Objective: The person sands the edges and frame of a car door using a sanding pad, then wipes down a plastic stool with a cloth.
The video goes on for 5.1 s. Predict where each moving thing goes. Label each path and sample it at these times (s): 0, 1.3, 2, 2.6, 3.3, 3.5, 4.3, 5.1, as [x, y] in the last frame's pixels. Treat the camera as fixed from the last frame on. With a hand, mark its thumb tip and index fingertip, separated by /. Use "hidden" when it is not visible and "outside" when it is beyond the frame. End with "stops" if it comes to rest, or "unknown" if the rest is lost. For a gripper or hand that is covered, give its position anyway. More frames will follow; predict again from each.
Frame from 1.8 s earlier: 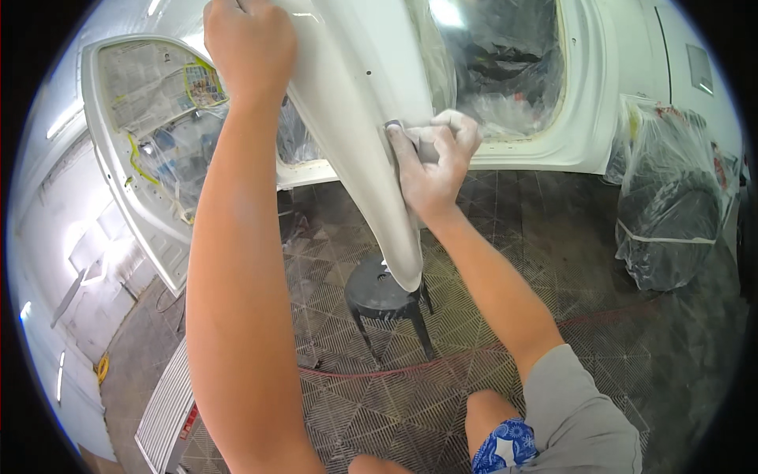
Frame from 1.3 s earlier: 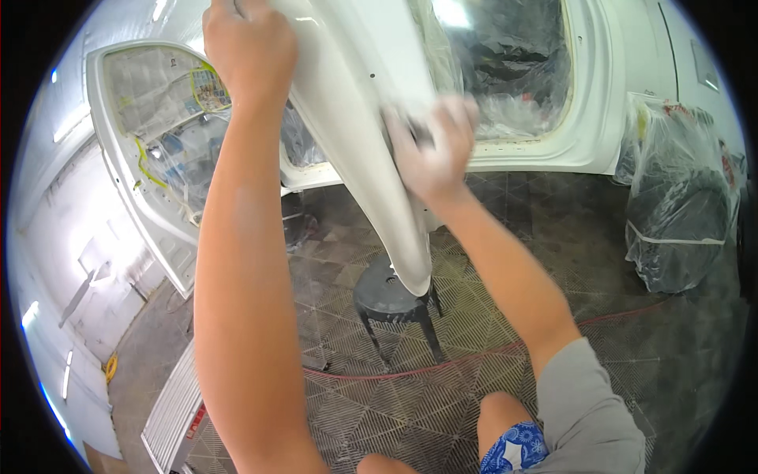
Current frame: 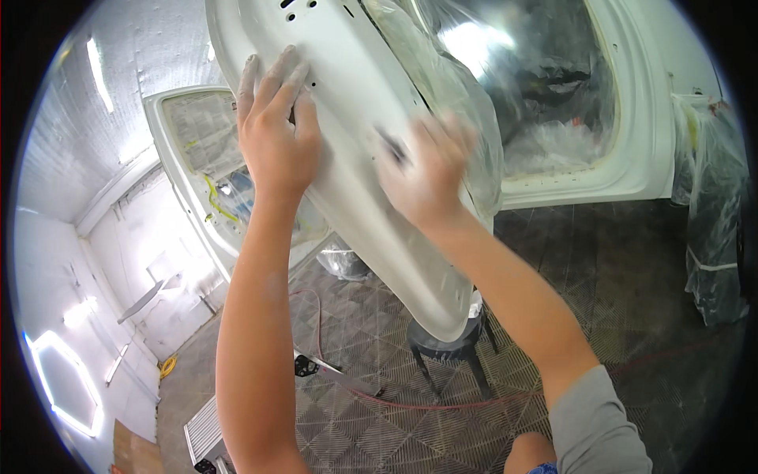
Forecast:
worn folded sandpaper piece: [392, 147] [393, 115] [419, 167] [448, 247] [520, 366] [505, 448] [550, 432] [415, 120]
left hand: [300, 94]/[307, 66] [313, 94]/[308, 60] [318, 90]/[323, 50] [309, 88]/[319, 48] [338, 97]/[323, 53] [390, 130]/[363, 80] [403, 75]/[337, 54] [473, 303]/[434, 280]
right hand: [379, 134]/[398, 147] [376, 112]/[392, 114] [403, 153]/[421, 166] [430, 229]/[443, 240] [513, 360]/[520, 368] [498, 442]/[498, 446] [548, 429]/[551, 421] [391, 114]/[410, 116]

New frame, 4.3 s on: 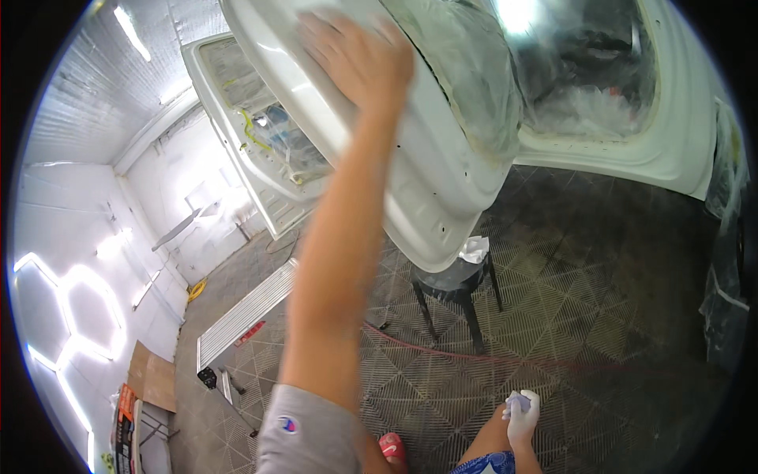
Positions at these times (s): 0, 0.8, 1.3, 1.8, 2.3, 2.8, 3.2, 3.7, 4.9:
worn folded sandpaper piece: [518, 404] [385, 60] outside outside [434, 136] [373, 41] [390, 102] [376, 92] [558, 406]
left hand: [384, 22]/[323, 9] [451, 239]/[411, 208] [449, 240]/[423, 209] [454, 238]/[428, 208] [453, 237]/[428, 206] [449, 241]/[426, 208] [434, 234]/[410, 202] [432, 232]/[403, 204] [568, 338]/[581, 332]
right hand: [517, 400]/[522, 392] [365, 55]/[379, 56] outside outside [412, 110]/[423, 109] [352, 40]/[362, 40] [388, 100]/[394, 95] [389, 103]/[393, 97] [554, 411]/[555, 405]

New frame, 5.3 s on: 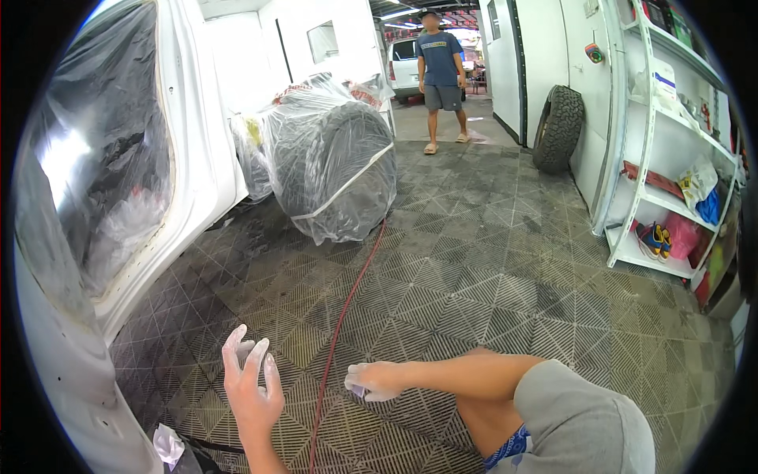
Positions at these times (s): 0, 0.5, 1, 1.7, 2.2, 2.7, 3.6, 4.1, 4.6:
worn folded sandpaper piece: [358, 389] [355, 390] [353, 395] [342, 385] [330, 376] [328, 373] [326, 364] [332, 360] [338, 360]
left hand: [267, 364]/[263, 345] [274, 362]/[271, 344] [299, 366]/[293, 351] [344, 390]/[332, 390] [329, 375]/[325, 379] [329, 375]/[327, 376] [334, 371]/[327, 356] [322, 372]/[336, 369] [324, 365]/[339, 360]
right hand: [362, 393]/[357, 389] [357, 399]/[362, 392] [354, 401]/[355, 397] [342, 394]/[350, 388] [340, 382]/[335, 380] [337, 370]/[338, 366] [338, 378]/[328, 356] [348, 354]/[342, 346] [351, 343]/[347, 343]

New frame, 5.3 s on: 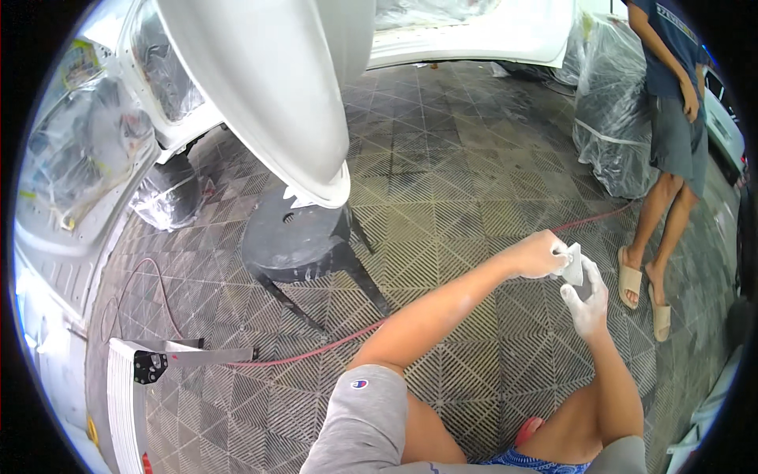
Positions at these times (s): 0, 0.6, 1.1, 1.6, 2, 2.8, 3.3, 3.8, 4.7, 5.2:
worn folded sandpaper piece: [572, 264] [549, 271] [526, 287] [523, 319] [528, 307] [528, 306] [519, 283] [541, 260] [601, 329] [606, 336]
purple sanding pad: hidden [412, 281] [412, 281] [412, 281] [412, 281] [412, 281] [412, 281] [412, 281] [377, 274] [382, 274]
white cloth: [317, 197] [317, 197] [317, 197] [320, 184] [302, 188] [326, 175] [441, 199] [531, 286] [606, 351] [609, 360]
left hand: [567, 260]/[562, 265] [544, 276]/[537, 271] [503, 225]/[501, 185] [338, 199]/[305, 177] [305, 195]/[277, 187] [323, 182]/[315, 165] [430, 209]/[427, 206] [496, 308]/[497, 285] [390, 278]/[374, 281] [390, 282]/[381, 282]
right hand: [563, 286]/[574, 254] [544, 276]/[547, 268] [530, 293]/[525, 290] [520, 328]/[516, 320] [533, 313]/[532, 309] [535, 313]/[534, 310] [518, 289]/[512, 281] [531, 271]/[534, 269] [603, 338]/[603, 337] [605, 349]/[607, 345]

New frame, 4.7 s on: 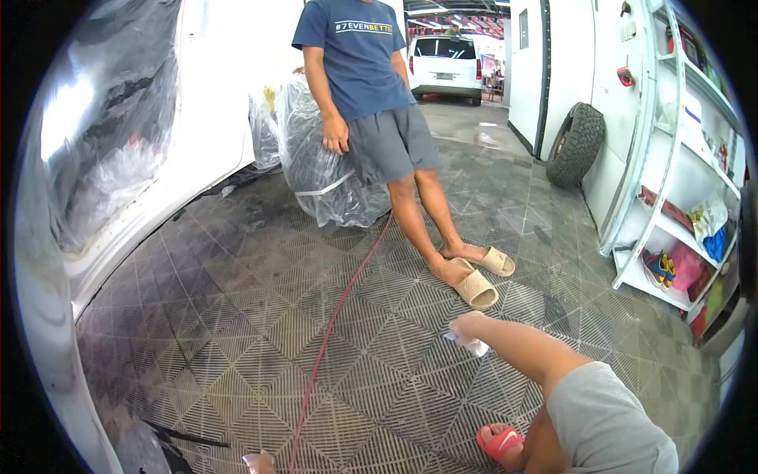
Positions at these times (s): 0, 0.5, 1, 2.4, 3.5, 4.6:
worn folded sandpaper piece: [452, 335] [462, 334] [457, 330] [378, 349] [321, 343] [348, 308]
purple sanding pad: [250, 461] [253, 457] [258, 451] [291, 454] hidden [350, 352]
white cloth: [474, 345] [484, 346] [480, 340] [407, 361] [324, 388] [258, 376]
left hand: [264, 452]/[256, 464] [267, 455]/[263, 460] [254, 444]/[251, 451] [289, 448]/[278, 447] [325, 354]/[329, 357] [230, 354]/[242, 336]
right hand: [460, 340]/[461, 338] [472, 343]/[471, 337] [467, 335]/[465, 330] [385, 350]/[380, 345] [320, 361]/[309, 348] [345, 311]/[345, 311]

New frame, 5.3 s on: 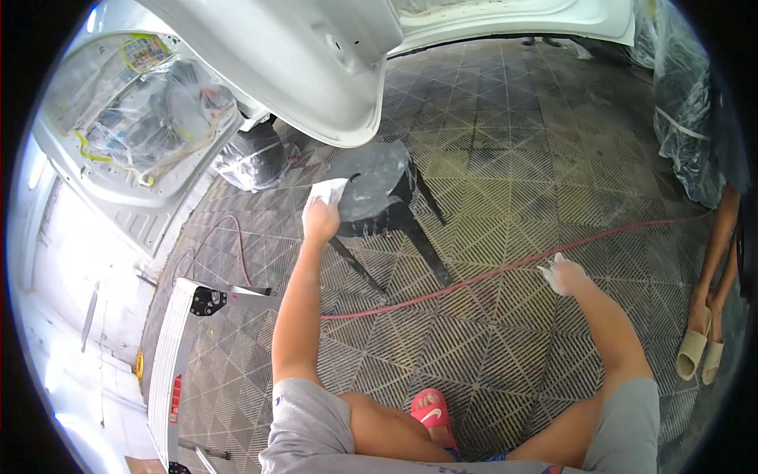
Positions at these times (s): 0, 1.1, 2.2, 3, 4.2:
worn folded sandpaper piece: [547, 274] [565, 287] [564, 260] [563, 246] hidden
white cloth: [328, 192] [390, 175] [486, 265] [502, 219] [533, 246]
left hand: [311, 184]/[306, 192] [384, 190]/[374, 169] [490, 262]/[491, 258] [505, 202]/[496, 221] [538, 217]/[547, 231]
right hand: [540, 272]/[549, 265] [565, 285]/[569, 276] [563, 266]/[558, 249] [561, 256]/[561, 251] [555, 280]/[540, 258]

